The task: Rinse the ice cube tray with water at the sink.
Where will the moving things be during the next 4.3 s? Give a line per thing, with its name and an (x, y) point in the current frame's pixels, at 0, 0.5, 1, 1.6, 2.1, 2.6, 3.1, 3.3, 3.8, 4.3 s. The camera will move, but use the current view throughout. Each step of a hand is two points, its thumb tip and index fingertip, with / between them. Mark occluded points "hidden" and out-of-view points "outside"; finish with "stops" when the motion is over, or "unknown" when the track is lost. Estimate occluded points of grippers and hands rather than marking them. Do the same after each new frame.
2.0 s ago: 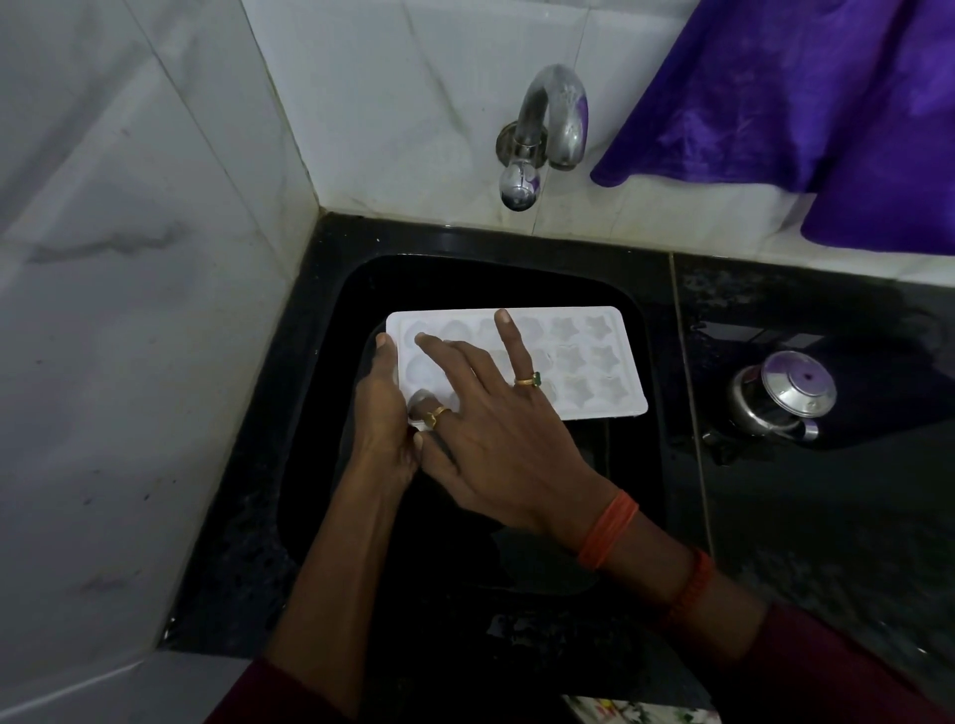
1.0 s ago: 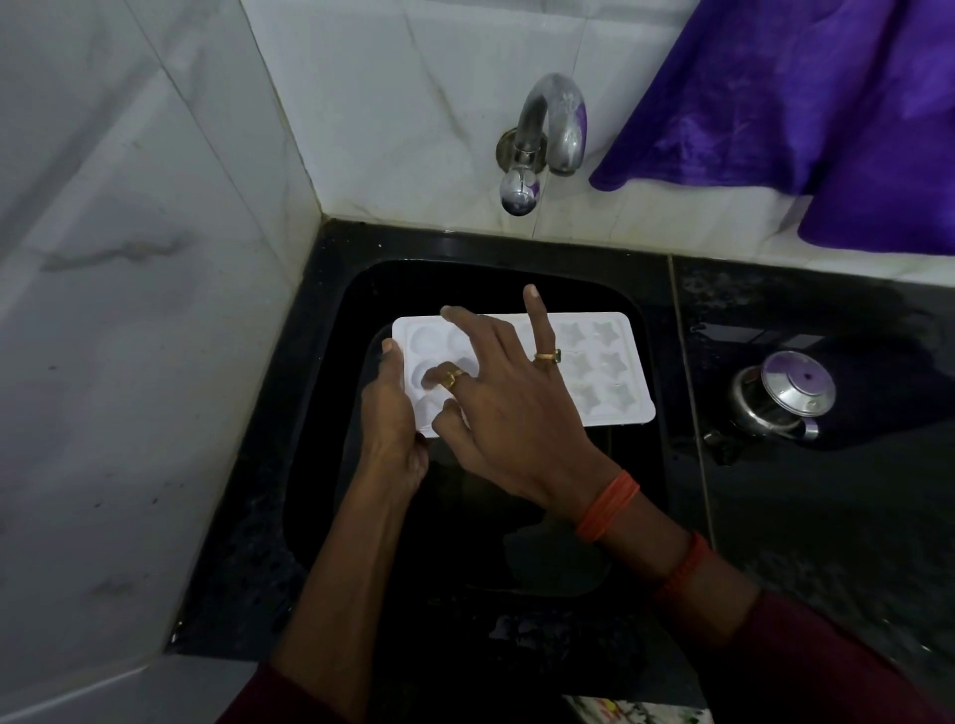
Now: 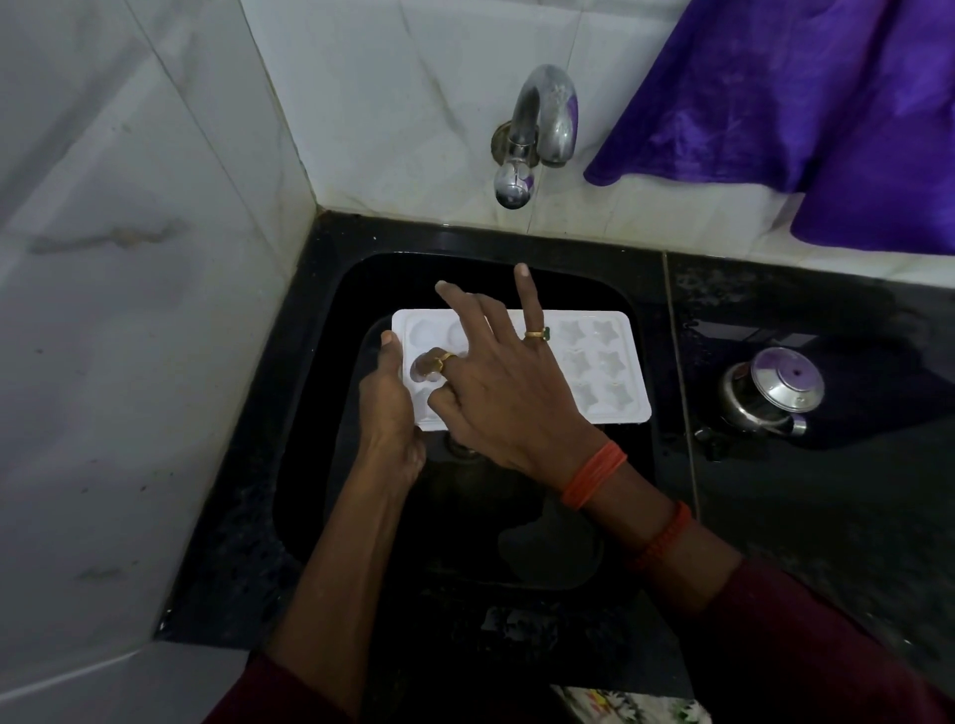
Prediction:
white ice cube tray: (522, 367) (521, 366) (518, 369) (524, 372) (523, 372) (520, 371) (520, 372) (519, 369) (514, 366) (502, 366)
right hand: (442, 377)/(441, 375) (444, 379)/(449, 376) (436, 365)/(438, 344) (432, 352)/(438, 346) (447, 346)/(450, 343) (449, 343)/(450, 342) (438, 355)/(443, 347) (412, 361)/(418, 331) (406, 396)/(420, 321) (419, 390)/(423, 328)

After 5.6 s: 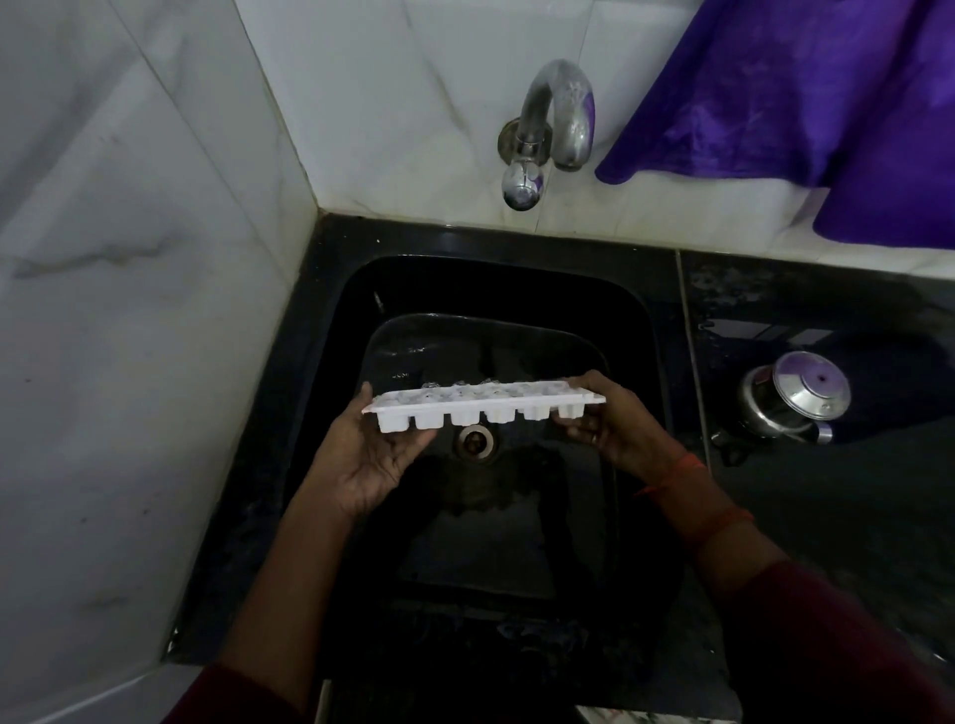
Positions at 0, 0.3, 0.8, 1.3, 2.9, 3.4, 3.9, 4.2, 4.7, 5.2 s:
white ice cube tray: (482, 403) (484, 395) (485, 396) (474, 357) (472, 313) (483, 323) (548, 318) (529, 327) (497, 343) (511, 357)
left hand: (376, 382)/(421, 398) (383, 371)/(439, 397) (390, 372)/(430, 391) (373, 326)/(411, 337) (358, 284)/(398, 296) (377, 298)/(415, 309) (443, 312)/(481, 316) (422, 315)/(465, 323) (419, 355)/(442, 360) (422, 342)/(449, 353)
right hand: (570, 382)/(553, 390) (575, 377)/(555, 395) (564, 374)/(553, 372) (552, 290)/(555, 283) (519, 183)/(524, 194) (512, 291)/(537, 254) (447, 353)/(445, 309) (494, 341)/(498, 291) (544, 336)/(548, 321) (551, 304)/(564, 316)

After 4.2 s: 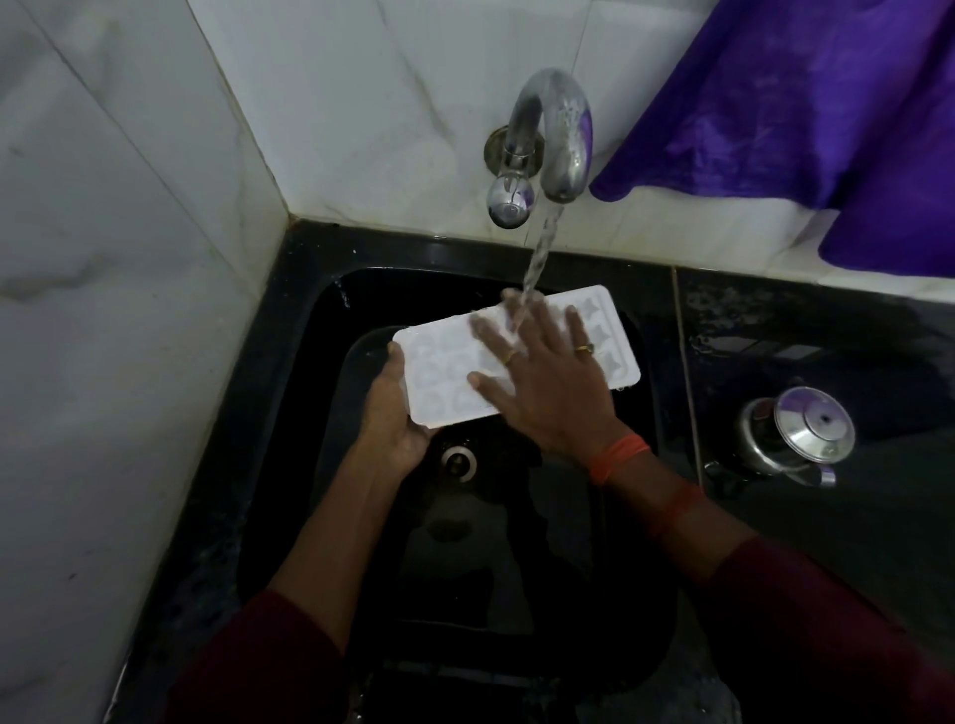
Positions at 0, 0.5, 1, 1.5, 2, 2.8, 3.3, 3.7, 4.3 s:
white ice cube tray: (515, 357) (480, 373) (495, 385) (511, 382) (508, 387) (419, 380) (405, 372) (414, 369) (488, 446)
left hand: (398, 342)/(447, 348) (396, 383)/(421, 386) (399, 368)/(429, 380) (405, 349)/(436, 373) (406, 366)/(435, 384) (367, 346)/(363, 402) (364, 335)/(374, 396) (382, 330)/(382, 383) (479, 488)/(489, 446)
right hand: (476, 374)/(482, 316) (531, 370)/(536, 353) (540, 329)/(553, 341) (520, 351)/(546, 319) (450, 390)/(455, 341) (518, 199)/(515, 223) (520, 200)/(502, 214) (510, 274)/(497, 287) (537, 400)/(520, 419)

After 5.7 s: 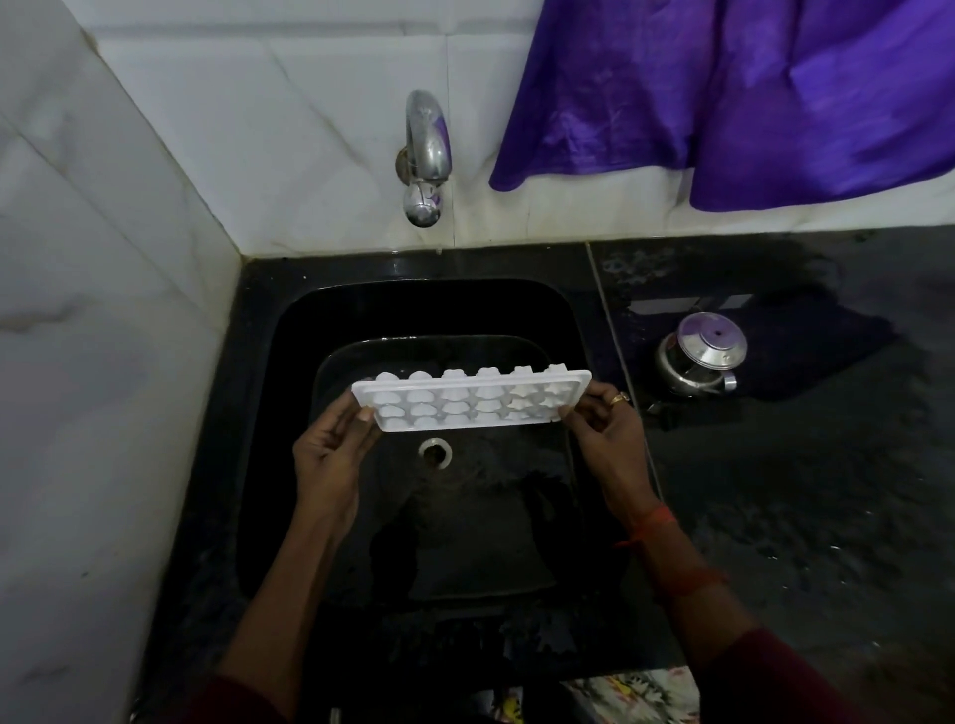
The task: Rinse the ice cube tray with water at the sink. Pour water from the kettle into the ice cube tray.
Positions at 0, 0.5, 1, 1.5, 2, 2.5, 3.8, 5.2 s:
white ice cube tray: (472, 400) (611, 447) (708, 457) (722, 438) stops
small steel kettle with purple-topped lid: (701, 354) (701, 354) (701, 354) (701, 354) (701, 354) (705, 351) (906, 422) (890, 434)
left hand: (377, 408)/(375, 385) (516, 457)/(518, 437) (621, 456)/(617, 445) (640, 443)/(636, 428) (640, 440)/(637, 427) (641, 441)/(635, 428) (640, 434)/(633, 422) (628, 428)/(626, 418)
right hand: (560, 409)/(570, 388) (721, 443)/(723, 418) (816, 456)/(810, 441) (812, 418)/(815, 406) (734, 361)/(717, 396) (724, 353)/(706, 400) outside (936, 420)/outside

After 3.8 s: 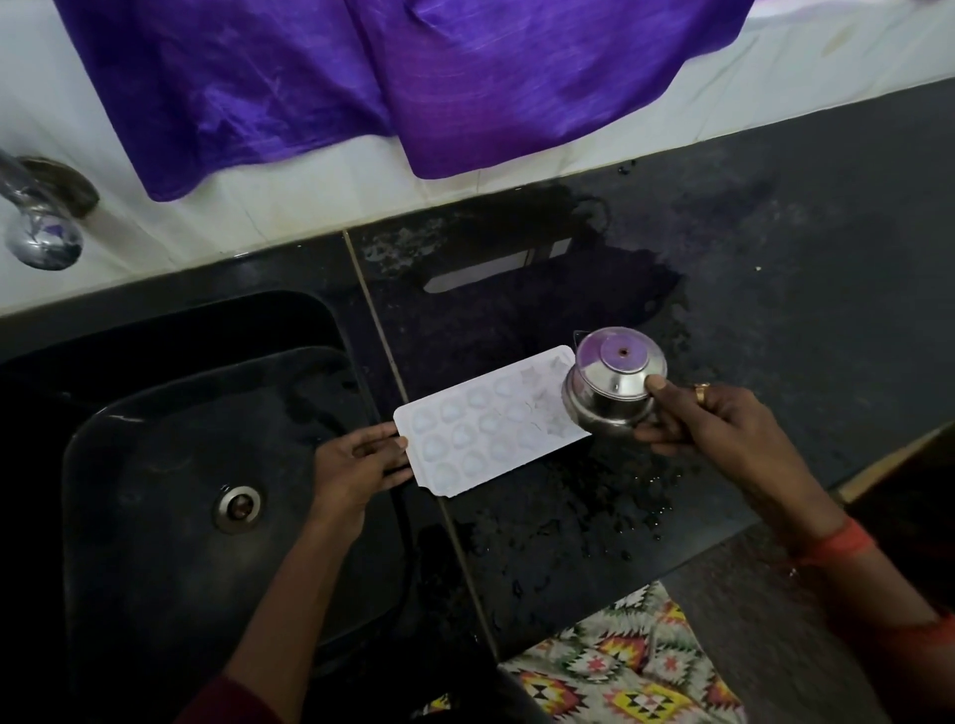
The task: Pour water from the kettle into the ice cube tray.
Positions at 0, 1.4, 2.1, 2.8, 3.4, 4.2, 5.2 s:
small steel kettle with purple-topped lid: (613, 381) (618, 388) (617, 387) (634, 413) (632, 418) (638, 423) (645, 446)
right hand: (653, 378)/(678, 432) (646, 368)/(674, 409) (642, 367)/(669, 411) (671, 402)/(694, 451) (662, 402)/(691, 448) (672, 413)/(702, 462) (674, 437)/(687, 483)

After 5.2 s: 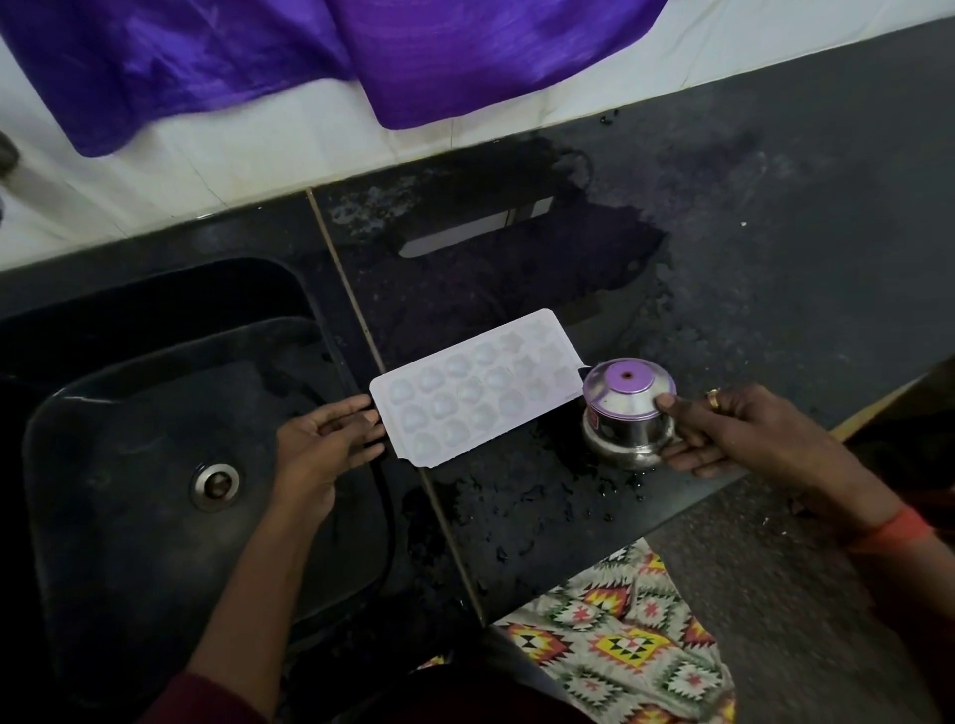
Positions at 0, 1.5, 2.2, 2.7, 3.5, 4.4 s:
small steel kettle with purple-topped lid: (628, 411) (610, 421) (608, 419) (599, 394) (590, 385) (587, 368)
right hand: (657, 400)/(670, 446) (642, 411)/(644, 452) (639, 406)/(646, 451) (637, 384)/(634, 426) (623, 371)/(624, 412) (624, 360)/(624, 402)

